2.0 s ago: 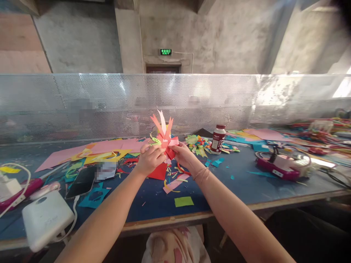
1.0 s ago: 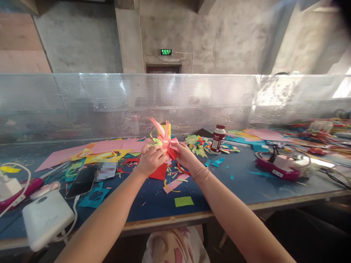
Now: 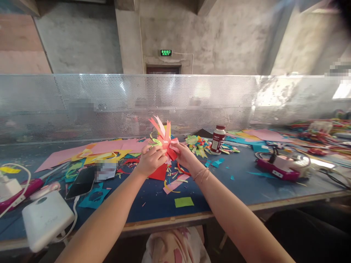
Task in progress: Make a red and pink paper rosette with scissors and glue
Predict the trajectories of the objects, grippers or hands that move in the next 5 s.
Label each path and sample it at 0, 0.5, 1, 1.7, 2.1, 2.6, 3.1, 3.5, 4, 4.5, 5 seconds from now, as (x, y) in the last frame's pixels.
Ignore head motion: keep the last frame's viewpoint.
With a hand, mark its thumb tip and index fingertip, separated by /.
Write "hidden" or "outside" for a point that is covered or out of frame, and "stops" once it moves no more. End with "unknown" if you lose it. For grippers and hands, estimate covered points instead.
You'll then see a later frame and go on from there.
red and pink paper rosette: (166, 145) (166, 145) (166, 145) (157, 138) (159, 149) (160, 151) (162, 156) (163, 157) (164, 158) (163, 160) (162, 161)
left hand: (163, 154)/(164, 159) (163, 154)/(164, 158) (163, 153)/(164, 158) (152, 138)/(146, 138) (155, 144)/(153, 141) (157, 146)/(153, 141) (161, 149)/(159, 142) (162, 150)/(162, 142) (163, 151)/(163, 143) (167, 150)/(164, 149) (165, 148)/(161, 150)
right hand: (171, 143)/(173, 143) (171, 144)/(173, 143) (170, 146)/(172, 143) (184, 135)/(182, 137) (180, 136)/(174, 139) (177, 139)/(175, 141) (176, 146)/(174, 146) (173, 150)/(173, 149) (173, 146)/(173, 147) (169, 146)/(170, 146) (168, 146)/(170, 148)

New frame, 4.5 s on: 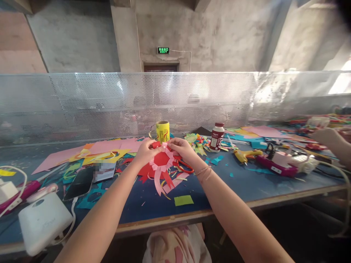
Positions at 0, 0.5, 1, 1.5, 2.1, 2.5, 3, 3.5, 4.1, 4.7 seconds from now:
red and pink paper rosette: (161, 159) (160, 160) (165, 154) (162, 147) (161, 146) (161, 148) (159, 145) (160, 148) (159, 147) (159, 151)
left hand: (165, 149)/(162, 148) (163, 147)/(160, 149) (161, 152)/(157, 151) (158, 147)/(154, 147) (155, 144)/(154, 146) (156, 147)/(153, 146) (153, 146)/(149, 144) (156, 150)/(154, 142) (155, 150)/(152, 136) (153, 151)/(153, 140)
right hand: (167, 144)/(168, 145) (166, 145)/(168, 147) (173, 140)/(173, 142) (169, 147)/(174, 143) (170, 145)/(174, 142) (169, 146)/(173, 143) (176, 138)/(174, 142) (169, 149)/(173, 144) stops

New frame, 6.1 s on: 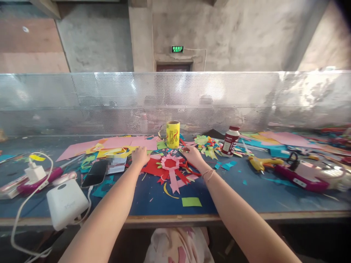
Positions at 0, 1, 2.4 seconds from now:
red-handled scissors: (189, 167) (192, 158) (190, 145)
pink paper sheet: (142, 142) hidden (158, 142)
right hand: (184, 152)/(181, 151) (190, 163)/(192, 158) (184, 141)/(187, 143)

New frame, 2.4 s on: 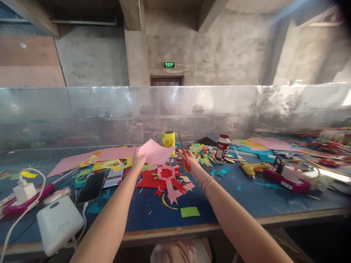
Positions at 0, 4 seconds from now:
pink paper sheet: (155, 153) (153, 136)
left hand: (146, 155)/(143, 147) (149, 148)/(148, 149)
right hand: (179, 150)/(182, 152) (173, 156)/(177, 157)

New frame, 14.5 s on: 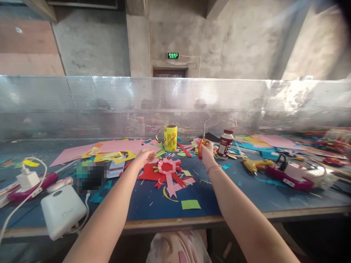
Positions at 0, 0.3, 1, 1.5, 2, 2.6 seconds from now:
red-handled scissors: (202, 143) (186, 142) (175, 153) (176, 151) (176, 145) (187, 155)
pink paper sheet: (148, 149) (140, 148) stops
pink paper strip: (197, 142) (171, 135) (156, 145) (155, 145) (152, 143) (156, 144)
left hand: (155, 151)/(156, 152) (161, 147)/(162, 150) (162, 148)/(159, 149) (160, 147)/(158, 149) (155, 147)/(155, 146) (158, 148)/(157, 148)
right hand: (196, 141)/(202, 140) (179, 144)/(184, 142) (168, 156)/(174, 150) (170, 154)/(175, 149) (174, 153)/(177, 147) (186, 155)/(190, 152)

